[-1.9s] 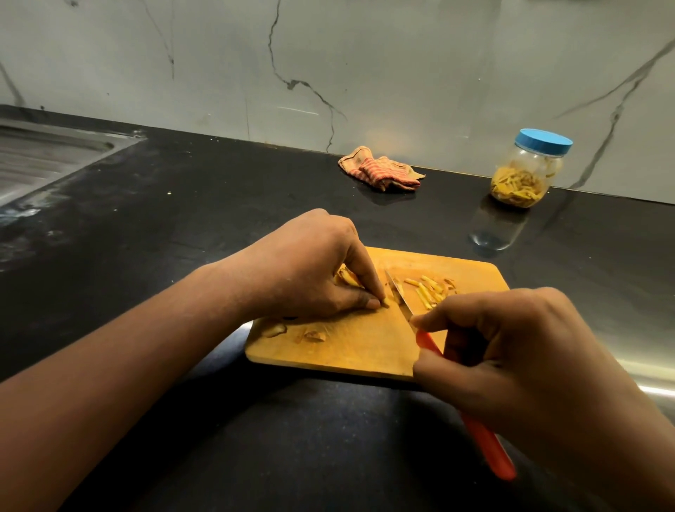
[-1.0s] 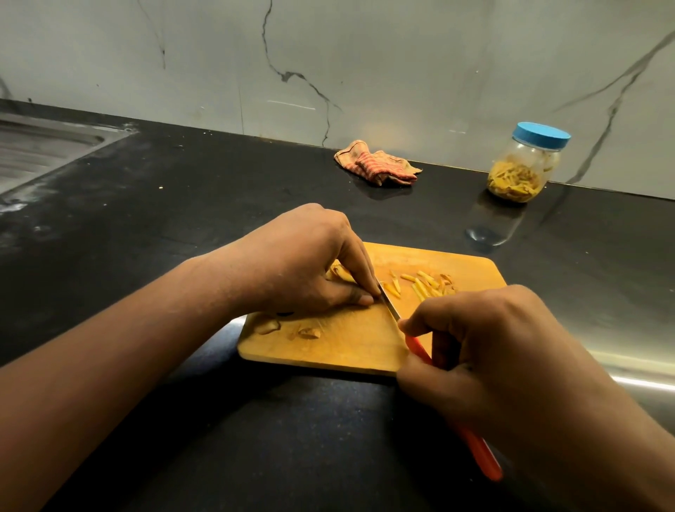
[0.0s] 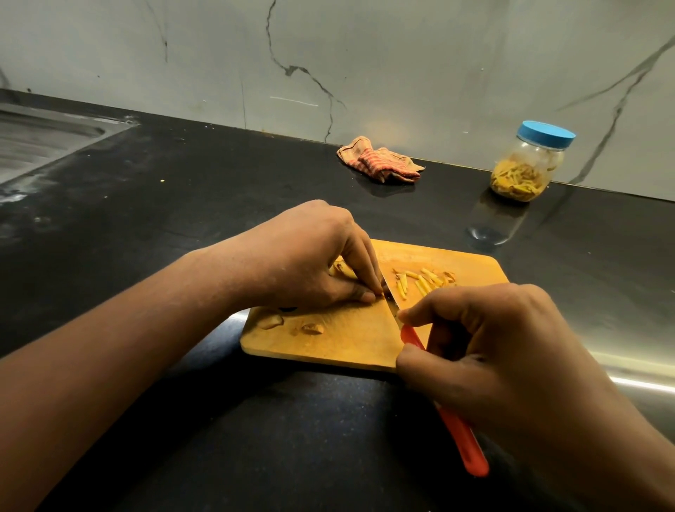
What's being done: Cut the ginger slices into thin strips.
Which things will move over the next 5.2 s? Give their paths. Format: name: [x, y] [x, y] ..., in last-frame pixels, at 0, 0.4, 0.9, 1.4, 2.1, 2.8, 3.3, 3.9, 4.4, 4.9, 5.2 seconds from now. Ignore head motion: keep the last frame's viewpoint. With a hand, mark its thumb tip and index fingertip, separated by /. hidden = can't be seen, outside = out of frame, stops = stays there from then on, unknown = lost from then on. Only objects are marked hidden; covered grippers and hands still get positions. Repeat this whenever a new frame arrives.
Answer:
red-handled knife: [416, 343] [415, 333] [416, 338] [409, 335] [409, 343] [436, 333] [415, 373] [454, 301] [431, 326] [444, 311] [440, 314]
ginger slice: hidden hidden hidden hidden hidden hidden [358, 274] [358, 281] [350, 262] [378, 272] [369, 287]
left hand: [376, 296]/[392, 293] [376, 296]/[392, 293] [375, 297]/[390, 292] [375, 297]/[389, 295] [377, 291]/[385, 289] [378, 292]/[389, 289] [357, 273]/[369, 264] [362, 272]/[375, 259] [357, 252]/[360, 244] [387, 279]/[388, 260] [379, 296]/[374, 284]
right hand: [397, 363]/[385, 333] [393, 352]/[384, 325] [399, 357]/[388, 330] [393, 353]/[384, 325] [390, 361]/[378, 329] [417, 364]/[408, 333] [396, 413]/[387, 374] [444, 335]/[430, 305] [424, 347]/[408, 321] [435, 333]/[426, 308] [434, 337]/[424, 310]

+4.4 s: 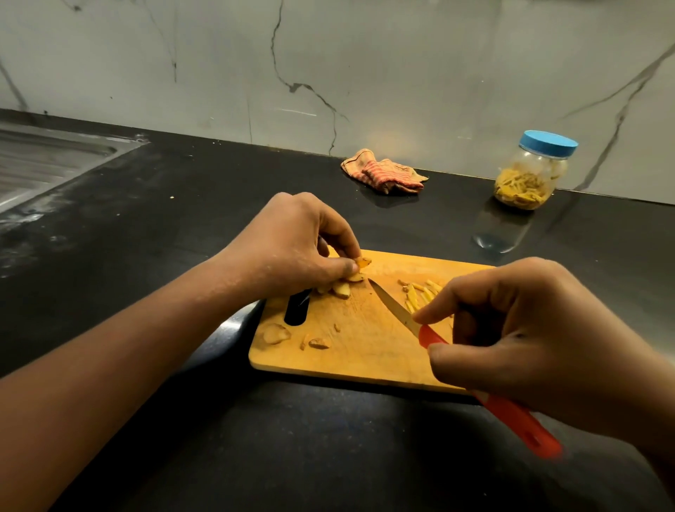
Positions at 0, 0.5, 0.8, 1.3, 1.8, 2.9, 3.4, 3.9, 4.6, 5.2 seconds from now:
red-handled knife: [437, 342] [450, 327] [446, 329] [433, 354] [429, 357] [431, 348] [418, 353] [434, 356] [414, 353] [424, 355]
ginger slice: [355, 276] [383, 286] [374, 301] [378, 303] [380, 303] [380, 306] stops
left hand: [362, 266]/[365, 258] [392, 293]/[393, 274] [384, 310]/[380, 297] [376, 304]/[380, 298] [383, 306]/[390, 298] [385, 306]/[386, 298] stops
right hand: [430, 363]/[414, 336] [440, 349]/[432, 324] [440, 352]/[429, 325] [420, 388]/[407, 351] [416, 390]/[403, 358] [417, 377]/[404, 348] [396, 368]/[378, 335] [415, 386]/[397, 352] [399, 380]/[380, 345] [405, 384]/[389, 354]

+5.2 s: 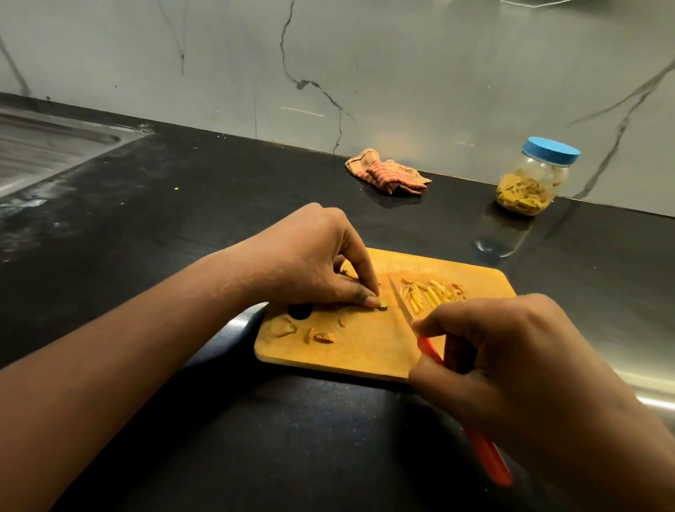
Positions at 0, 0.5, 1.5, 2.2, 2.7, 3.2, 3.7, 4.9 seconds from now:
red-handled knife: [430, 350] [420, 354] [414, 347] [428, 344] [410, 346] [402, 333] [410, 345] [397, 333]
left hand: [385, 303]/[388, 296] [381, 302]/[385, 293] [378, 304]/[386, 299] [381, 301]/[383, 294] [373, 303]/[379, 301] [372, 304]/[378, 304] [359, 304]/[380, 301] [359, 303]/[378, 304]
right hand: [412, 378]/[395, 349] [401, 376]/[386, 348] [398, 363]/[382, 334] [404, 359]/[388, 328] [391, 364]/[379, 335] [377, 341]/[367, 307] [397, 370]/[385, 342] [376, 339]/[366, 315]

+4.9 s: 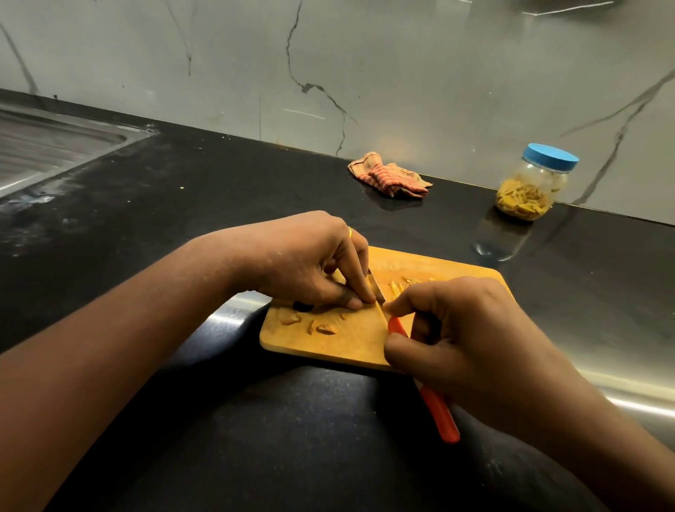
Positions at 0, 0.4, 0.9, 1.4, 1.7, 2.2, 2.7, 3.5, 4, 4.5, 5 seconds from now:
red-handled knife: [399, 331] [407, 338] [414, 340] [415, 342] [414, 343] [410, 343] [428, 365] [432, 352] [408, 393] [408, 395] [424, 366]
ginger slice: [377, 304] [370, 287] [382, 293] [383, 295] [383, 302] [389, 303] [390, 304] hidden hidden hidden hidden
left hand: [361, 303]/[379, 304] [371, 284]/[377, 272] [376, 289]/[416, 274] [376, 291]/[409, 284] [377, 298]/[407, 282] [384, 302]/[407, 285] [381, 303]/[402, 285] [354, 275]/[374, 267] [348, 263]/[368, 248] [307, 290]/[335, 267] [320, 287]/[327, 280]
right hand: [378, 337]/[368, 314] [393, 348]/[371, 314] [396, 350]/[377, 317] [397, 352]/[377, 317] [400, 353]/[376, 321] [395, 355]/[371, 316] [417, 387]/[384, 344] [423, 384]/[396, 340] [399, 423]/[367, 384] [397, 438]/[365, 388] [422, 400]/[394, 355]

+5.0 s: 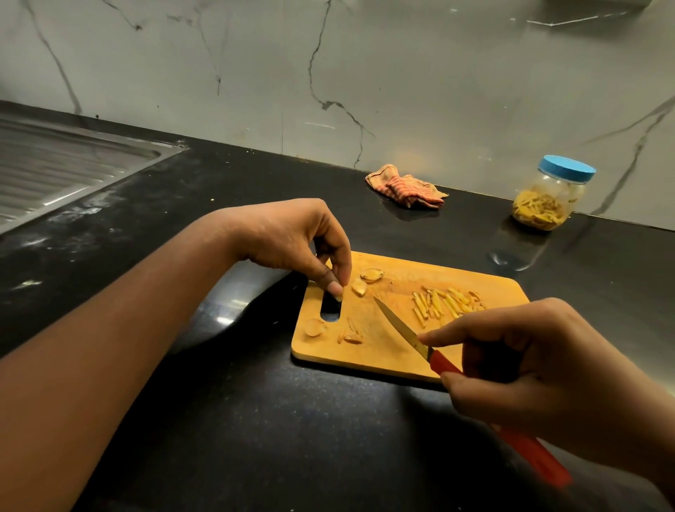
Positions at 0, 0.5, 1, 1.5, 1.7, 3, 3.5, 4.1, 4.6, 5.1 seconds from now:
red-handled knife: [444, 365] [466, 350] [459, 352] [449, 358] [448, 359] [451, 355] [441, 349] [430, 345] [443, 354] [431, 352]
ginger slice: [359, 287] [397, 298] [389, 306] stops
left hand: [343, 293]/[350, 286] [404, 302]/[413, 294] [385, 308]/[397, 299] [399, 310]/[399, 302] [396, 309]/[399, 301] [395, 307]/[396, 301] [390, 307]/[396, 302] [390, 308]/[397, 303] [383, 306]/[396, 303] [377, 307]/[396, 304]
right hand: [443, 397]/[415, 355] [469, 374]/[441, 334] [456, 378]/[432, 337] [445, 383]/[420, 344] [446, 386]/[421, 351] [437, 382]/[413, 348] [430, 376]/[409, 342] [421, 358]/[394, 327] [433, 382]/[412, 349] [420, 376]/[401, 343]

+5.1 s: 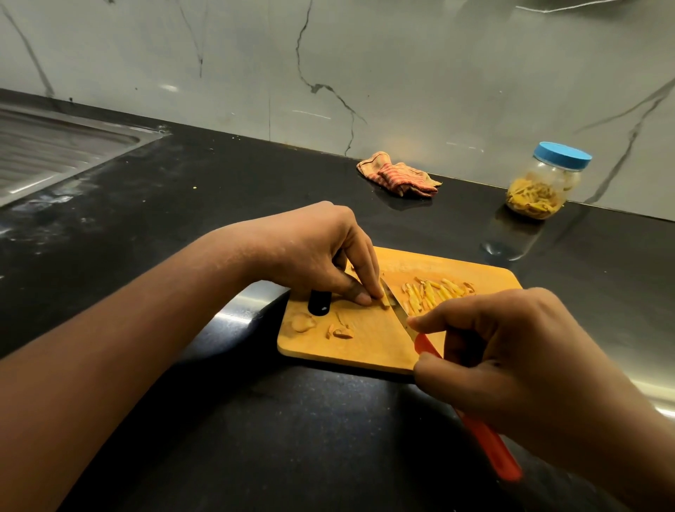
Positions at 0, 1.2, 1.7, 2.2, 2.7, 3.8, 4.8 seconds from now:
left hand: [368, 299]/[388, 296] [367, 300]/[386, 298] [368, 298]/[384, 297] [369, 298]/[386, 295] [368, 301]/[382, 297] [385, 303]/[390, 293] [377, 305]/[391, 301]
right hand: [415, 374]/[394, 338] [413, 375]/[394, 340] [398, 363]/[374, 325] [407, 364]/[389, 323] [410, 369]/[392, 335] [415, 366]/[397, 334] [410, 354]/[385, 312]

